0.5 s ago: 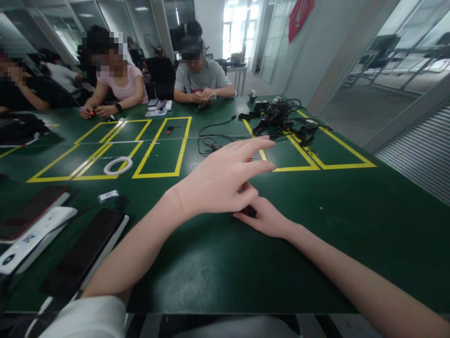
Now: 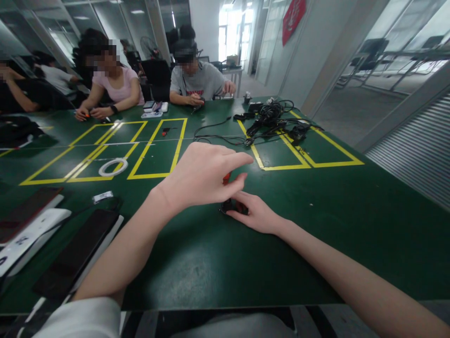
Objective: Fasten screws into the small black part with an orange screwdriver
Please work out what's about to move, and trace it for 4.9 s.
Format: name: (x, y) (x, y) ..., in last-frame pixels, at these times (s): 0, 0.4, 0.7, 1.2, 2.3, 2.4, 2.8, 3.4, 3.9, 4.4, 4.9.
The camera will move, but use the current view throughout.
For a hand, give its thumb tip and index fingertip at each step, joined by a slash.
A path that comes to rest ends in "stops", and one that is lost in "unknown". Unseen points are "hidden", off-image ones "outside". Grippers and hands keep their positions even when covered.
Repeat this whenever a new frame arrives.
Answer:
orange and black screwdriver: (226, 179) (227, 180) (227, 180) (228, 181) hidden hidden (230, 184) hidden hidden hidden (234, 186)
left hand: (239, 174)/(247, 166) (233, 173)/(248, 162) (232, 173)/(255, 166) (236, 173)/(251, 167) (236, 173)/(264, 166) (238, 171)/(260, 165) (238, 175)/(254, 172) (236, 173)/(266, 166) (234, 174)/(263, 168) (235, 178)/(273, 168) (246, 179)/(249, 173)

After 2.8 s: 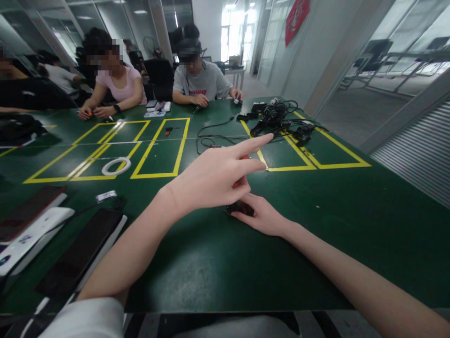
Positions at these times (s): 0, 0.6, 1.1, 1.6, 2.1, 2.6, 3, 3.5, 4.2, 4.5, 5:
left hand: (245, 175)/(260, 173) (243, 174)/(273, 167) (241, 174)/(271, 168) (241, 178)/(282, 169) (252, 179)/(256, 173) (243, 172)/(262, 165) (253, 174)/(252, 167) (248, 170)/(272, 167) (252, 172)/(266, 164) (248, 170)/(271, 161) (249, 170)/(259, 170)

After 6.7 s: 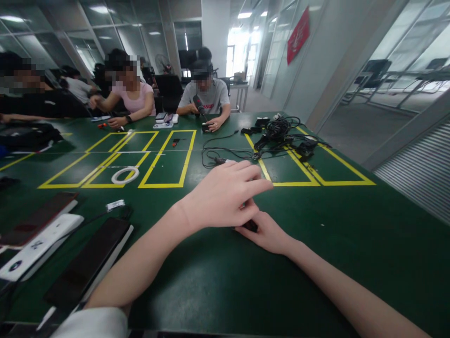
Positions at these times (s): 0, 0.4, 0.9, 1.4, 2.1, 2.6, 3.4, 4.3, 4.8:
left hand: (251, 196)/(266, 190) (249, 191)/(266, 189) (254, 190)/(263, 188) (251, 195)/(274, 179) (251, 199)/(274, 185) (248, 193)/(278, 178) (257, 196)/(275, 186) stops

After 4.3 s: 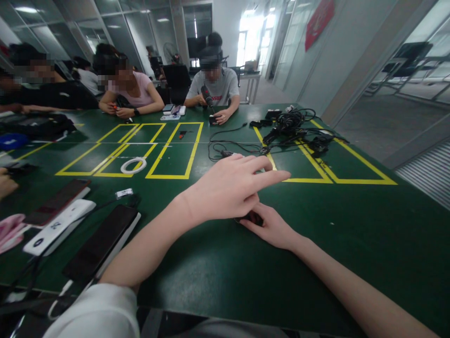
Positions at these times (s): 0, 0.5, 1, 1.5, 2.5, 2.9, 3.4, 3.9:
orange and black screwdriver: hidden hidden hidden hidden (246, 198) (226, 180) (212, 204) (215, 208)
small black part: (252, 218) (254, 220) (249, 217) (250, 217) (250, 217) (247, 213) (245, 211) (249, 211)
left hand: (257, 186)/(283, 176) (260, 193)/(285, 177) (258, 189)/(280, 179) (253, 187)/(291, 170) (254, 189)/(291, 170) (236, 158)/(246, 147) (225, 207)/(226, 192) (247, 208)/(249, 199)
right hand: (241, 219)/(241, 217) (241, 219)/(242, 218) (240, 219)/(239, 216) (240, 219)/(240, 217) (240, 219)/(239, 214) (239, 221)/(237, 211) (242, 217)/(240, 213) (248, 212)/(243, 214)

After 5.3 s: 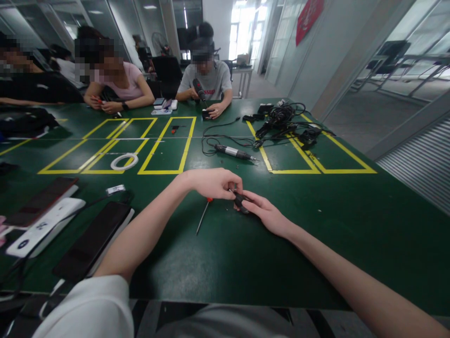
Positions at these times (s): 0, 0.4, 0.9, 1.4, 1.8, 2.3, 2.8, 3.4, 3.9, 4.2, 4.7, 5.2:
orange and black screwdriver: (210, 201) (210, 201) (210, 201) (208, 197) (209, 196) (232, 180) (236, 181) (236, 182) (234, 177) hidden hidden hidden
small black part: (241, 202) (245, 204) (248, 199) (241, 192) (241, 205) (240, 205) (240, 205) (240, 205) (240, 207) (242, 208) (240, 208) (251, 217)
left hand: (234, 199)/(239, 198) (235, 201)/(235, 201) (230, 186)/(222, 181) (216, 190)/(216, 185) (222, 187)/(225, 182) (241, 171)/(248, 157) (242, 174)/(250, 164) (243, 176)/(251, 166) (255, 174)/(244, 173) (247, 175)/(251, 179) (247, 174)/(264, 175) (255, 184)/(274, 178)
right hand: (238, 202)/(229, 197) (239, 209)/(232, 198) (244, 207)/(239, 193) (236, 196)/(231, 187) (234, 211)/(226, 197) (234, 210)/(227, 200) (234, 210)/(228, 200) (234, 210)/(228, 201) (235, 210)/(229, 202) (234, 210)/(229, 204) (234, 210)/(228, 203) (236, 209)/(231, 205)

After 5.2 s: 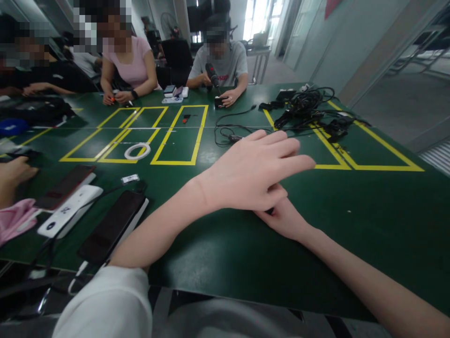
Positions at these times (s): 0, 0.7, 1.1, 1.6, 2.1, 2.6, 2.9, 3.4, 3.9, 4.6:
small black part: (268, 212) (267, 213) (265, 212) (258, 206) (260, 208) (259, 207) (259, 205) (257, 203) (260, 206) (256, 204)
left hand: (280, 178)/(303, 172) (287, 173)/(322, 165) (277, 173)/(302, 170) (274, 169)/(306, 162) (275, 172)/(316, 160) (273, 174)/(311, 162) stops

